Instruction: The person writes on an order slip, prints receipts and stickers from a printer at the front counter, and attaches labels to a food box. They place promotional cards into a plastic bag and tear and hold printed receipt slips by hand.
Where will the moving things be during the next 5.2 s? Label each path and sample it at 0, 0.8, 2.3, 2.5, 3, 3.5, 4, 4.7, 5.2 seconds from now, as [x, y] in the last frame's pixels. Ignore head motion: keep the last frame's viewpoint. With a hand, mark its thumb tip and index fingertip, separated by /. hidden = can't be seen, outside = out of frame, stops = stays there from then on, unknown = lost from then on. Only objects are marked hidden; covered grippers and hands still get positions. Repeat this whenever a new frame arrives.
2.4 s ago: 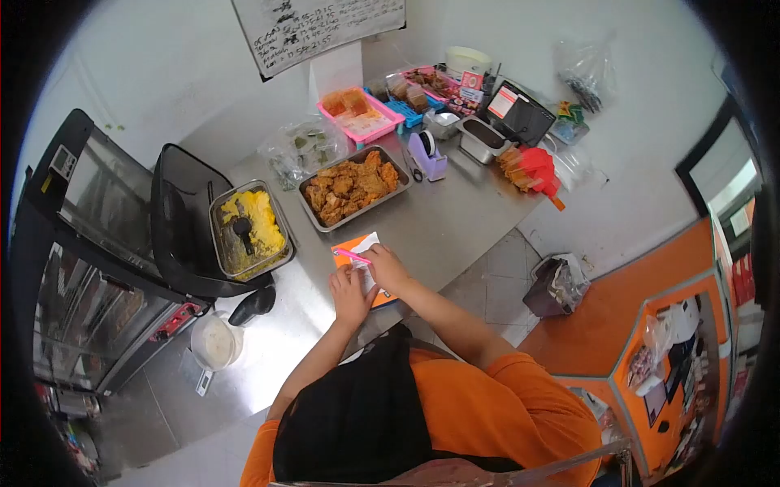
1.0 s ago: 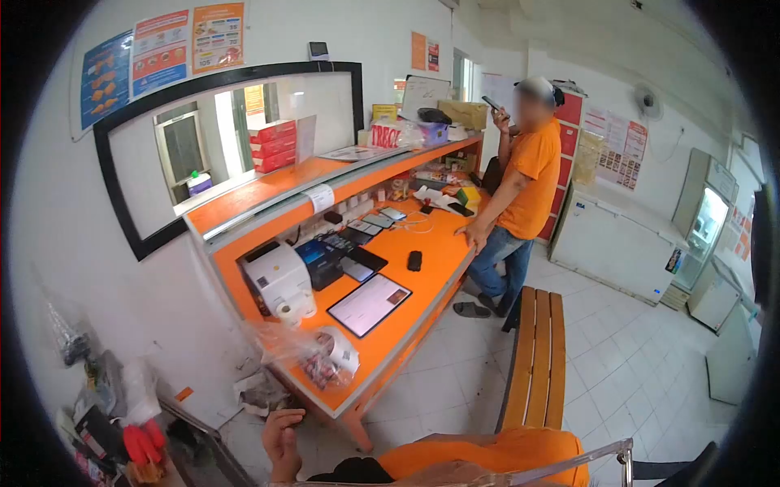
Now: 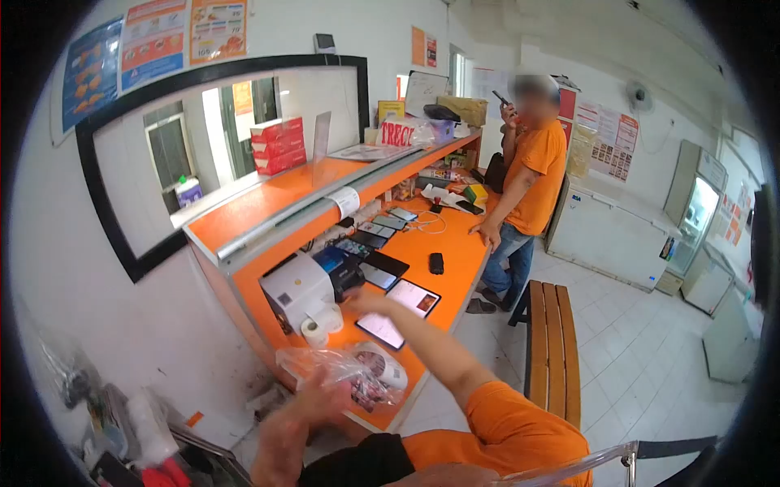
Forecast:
left hand: [328, 406]/[337, 367] [318, 329]/[314, 334] [316, 320]/[318, 323] [316, 320]/[317, 323] [318, 322]/[317, 328] [309, 297]/[299, 274] [281, 315]/[285, 312] [285, 317]/[291, 309] [285, 315]/[292, 308]
right hand: [343, 307]/[343, 295] [325, 311]/[334, 316] [324, 306]/[328, 309] [325, 308]/[330, 310] [323, 305]/[331, 309] [322, 308]/[327, 309] [330, 278]/[326, 283] [331, 286]/[326, 284] [329, 300]/[336, 303]

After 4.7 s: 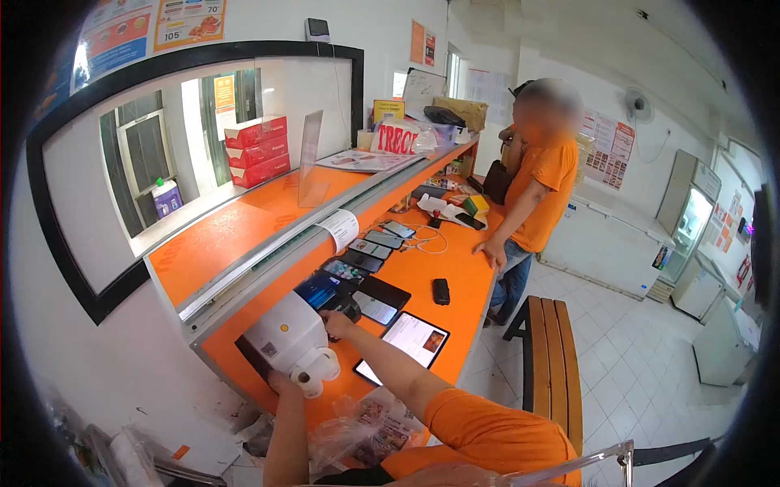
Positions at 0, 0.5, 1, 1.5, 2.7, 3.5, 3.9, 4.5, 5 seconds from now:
left hand: [272, 362]/[277, 352] [271, 362]/[279, 351] [270, 362]/[280, 350] [272, 364]/[278, 355] [274, 365]/[280, 359] [268, 364]/[277, 358] [267, 357]/[277, 353] [273, 369]/[271, 368] [277, 369]/[275, 369]
right hand: [323, 326]/[317, 323] [322, 342]/[330, 345] [315, 342]/[316, 349] [313, 350]/[317, 354] [317, 350]/[318, 355] [313, 346]/[315, 352] [320, 322]/[324, 308] [324, 326]/[331, 324] [315, 349]/[319, 353]

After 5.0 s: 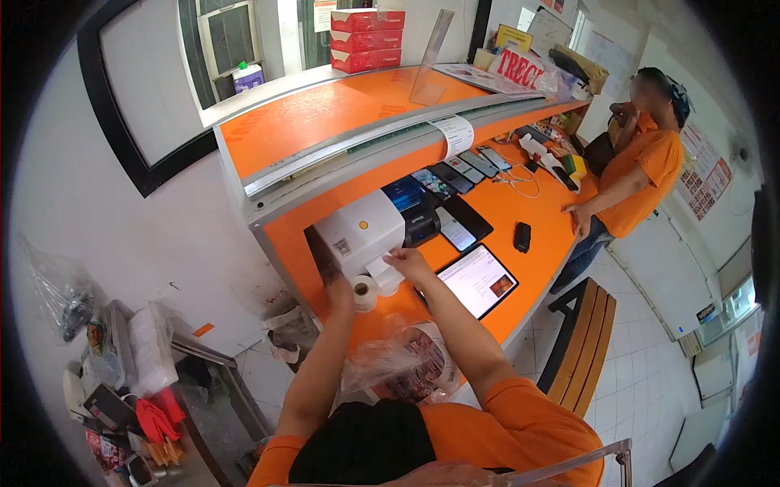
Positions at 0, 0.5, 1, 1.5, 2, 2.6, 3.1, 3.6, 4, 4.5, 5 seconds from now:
left hand: [333, 267]/[331, 266] [329, 264]/[331, 266] [331, 264]/[335, 268] [329, 261]/[326, 265] [341, 246]/[323, 244] [359, 263]/[339, 257] [386, 283]/[375, 283] [379, 279]/[381, 279] [379, 279]/[380, 278] [379, 280]/[382, 284] [384, 284]/[382, 283]
right hand: [384, 257]/[386, 262] [385, 260]/[387, 264] [388, 259]/[387, 263] [390, 260]/[389, 263] [396, 233]/[402, 214] [401, 245]/[403, 229] [390, 269]/[390, 260] [386, 279]/[385, 275] [385, 281]/[389, 277] [384, 270]/[387, 267] [444, 248]/[443, 247]

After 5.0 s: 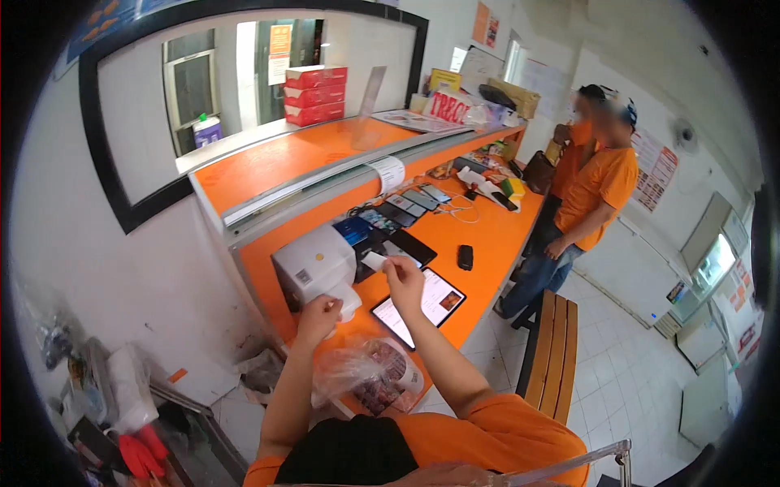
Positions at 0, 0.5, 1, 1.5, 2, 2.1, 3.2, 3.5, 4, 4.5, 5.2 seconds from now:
small white sticker: [374, 261] [340, 330] [347, 360] [350, 376] [374, 382] [380, 379] [399, 373] [398, 376] [395, 373] [392, 371] [394, 355]
left hand: [340, 301]/[339, 302] [342, 335]/[340, 327] [344, 366]/[338, 354] [352, 382]/[349, 376] [371, 392]/[369, 388] [375, 391]/[373, 387] [387, 393]/[387, 390] [385, 393]/[385, 390] [382, 394]/[385, 389] [380, 399]/[384, 394] [389, 417]/[389, 415]
right hand: [386, 263]/[386, 263] [371, 346]/[370, 329] [357, 363]/[355, 354] [366, 381]/[362, 372] [383, 382]/[381, 377] [386, 378]/[383, 375] [392, 376]/[385, 371] [393, 381]/[385, 371] [388, 377]/[382, 365] [386, 375]/[379, 366] [389, 361]/[386, 356]

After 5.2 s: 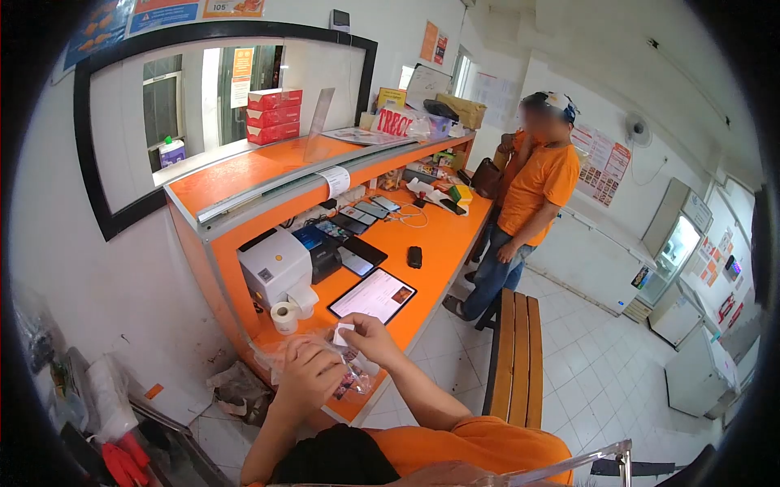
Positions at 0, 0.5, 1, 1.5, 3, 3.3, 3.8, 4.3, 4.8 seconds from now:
small white sticker: [345, 329] [344, 322] [418, 228] [422, 216] [365, 361] [366, 358] [392, 354] [326, 381] hidden
small white sticker: [338, 341] [335, 338] hidden hidden [311, 359] [314, 358] [346, 357] [275, 434] hidden
left hand: [340, 375]/[340, 372] [338, 365]/[337, 356] [335, 364]/[325, 362] [337, 361]/[327, 360] [329, 355]/[322, 349] [331, 355]/[326, 346] [350, 361]/[353, 346] [281, 445]/[266, 430] unknown
right hand: [341, 334]/[338, 330] [341, 329]/[337, 320] [415, 222]/[416, 219] [421, 210]/[433, 194] [370, 362]/[350, 329] [371, 358]/[353, 327] [405, 362]/[390, 329] [332, 389]/[317, 355] unknown

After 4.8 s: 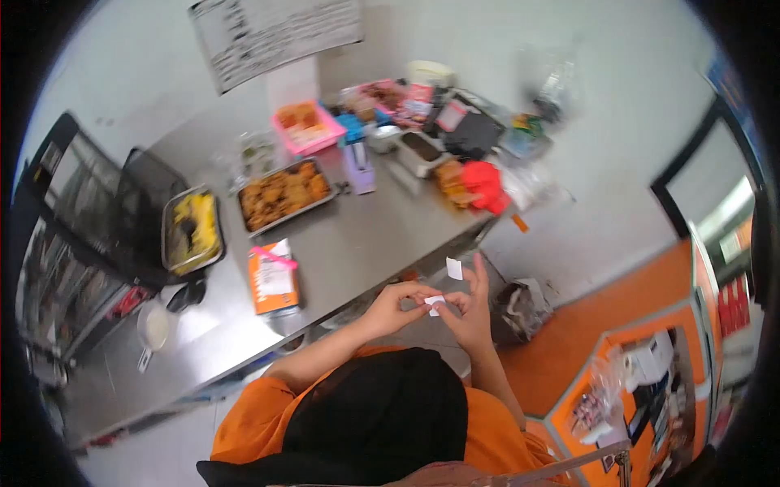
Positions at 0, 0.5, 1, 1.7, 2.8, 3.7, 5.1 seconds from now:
small white sticker: [455, 268] [361, 221] [278, 240] [292, 225] [282, 237] [302, 254] [280, 250]
small white sticker: [434, 304] [354, 249] [285, 261] [293, 249] [282, 268] [294, 271] hidden
left hand: [426, 310]/[437, 295] [276, 265]/[271, 254] [278, 285]/[271, 267] [281, 284]/[273, 246] [286, 281]/[274, 252] unknown
right hand: [441, 306]/[476, 258] [360, 246]/[379, 204] [288, 260]/[279, 224] [297, 243]/[296, 210] [287, 267]/[269, 234] [293, 267]/[308, 239] [283, 253]/[281, 223]

